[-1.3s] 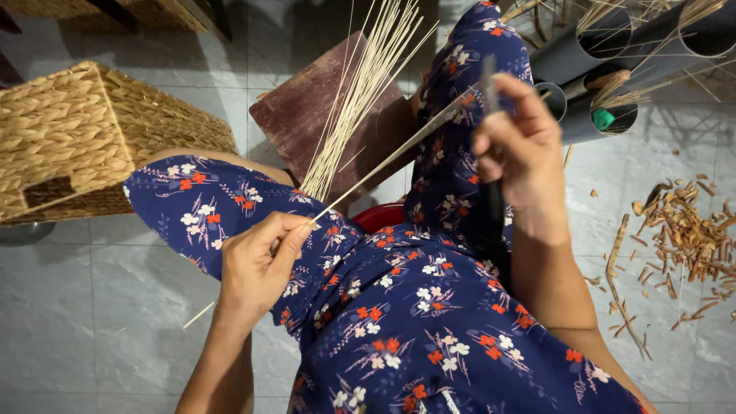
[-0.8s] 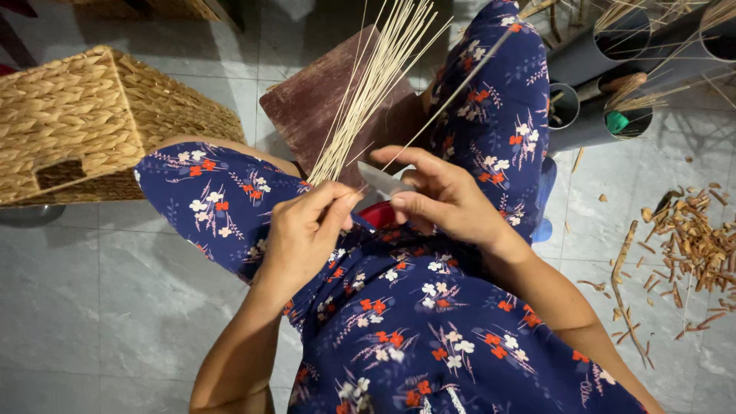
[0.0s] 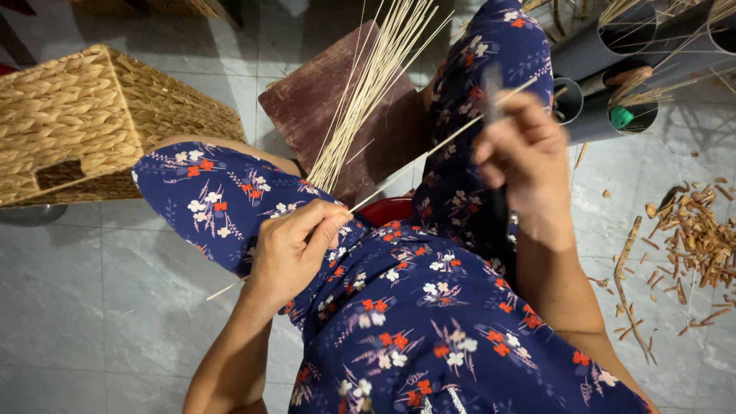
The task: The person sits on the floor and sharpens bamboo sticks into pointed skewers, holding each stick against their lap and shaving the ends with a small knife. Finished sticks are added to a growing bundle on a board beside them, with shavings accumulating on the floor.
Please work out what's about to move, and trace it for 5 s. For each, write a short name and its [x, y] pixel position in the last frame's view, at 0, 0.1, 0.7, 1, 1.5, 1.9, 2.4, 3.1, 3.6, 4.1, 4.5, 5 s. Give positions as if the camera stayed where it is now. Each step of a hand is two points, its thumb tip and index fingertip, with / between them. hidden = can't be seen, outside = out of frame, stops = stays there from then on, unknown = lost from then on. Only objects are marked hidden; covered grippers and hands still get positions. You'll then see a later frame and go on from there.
small knife with dark handle: [493, 113] [528, 98] [384, 188] [395, 172] [527, 100] [421, 171] [428, 114] [399, 107] [393, 101] [448, 41] [461, 31] outside
thin bamboo stick: [375, 194] [373, 202] [393, 157] [403, 150] [385, 189] [388, 174] [393, 147] [364, 148] [412, 71] [401, 91] [406, 84] [398, 77]
left hand: [340, 215]/[343, 213] [333, 217]/[339, 216] [357, 190]/[355, 186] [362, 189]/[360, 191] [339, 213]/[341, 214] [354, 209]/[356, 208] [275, 289]/[274, 293] [254, 300]/[258, 292] [350, 162]/[364, 158] [320, 178]/[335, 175] [320, 174]/[334, 172] [283, 180]/[300, 178]
right hand: [498, 125]/[497, 105] [529, 106]/[532, 90] [387, 200]/[371, 164] [398, 185]/[386, 159] [523, 111]/[522, 94] [429, 178]/[417, 140] [430, 126]/[417, 112] [407, 122]/[390, 104] [396, 111]/[384, 91] [450, 52]/[439, 36] [461, 42]/[451, 23] [527, 1]/outside

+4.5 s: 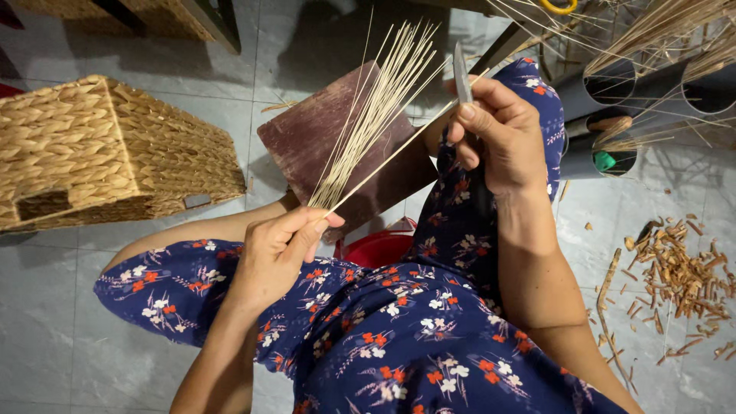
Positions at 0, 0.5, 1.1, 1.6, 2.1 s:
small knife with dark handle: [465, 94] [548, 62] [434, 117] [455, 104] [445, 111]
thin bamboo stick: [411, 139] [403, 134] [395, 144] [404, 150] [399, 142]
left hand: [322, 221]/[336, 218] [285, 227]/[301, 223] [303, 232]/[317, 227] [310, 242]/[324, 237] [313, 225]/[329, 218]
right hand: [464, 105]/[455, 85] [527, 74]/[523, 54] [436, 129]/[427, 101] [463, 113]/[458, 92] [462, 122]/[459, 81]

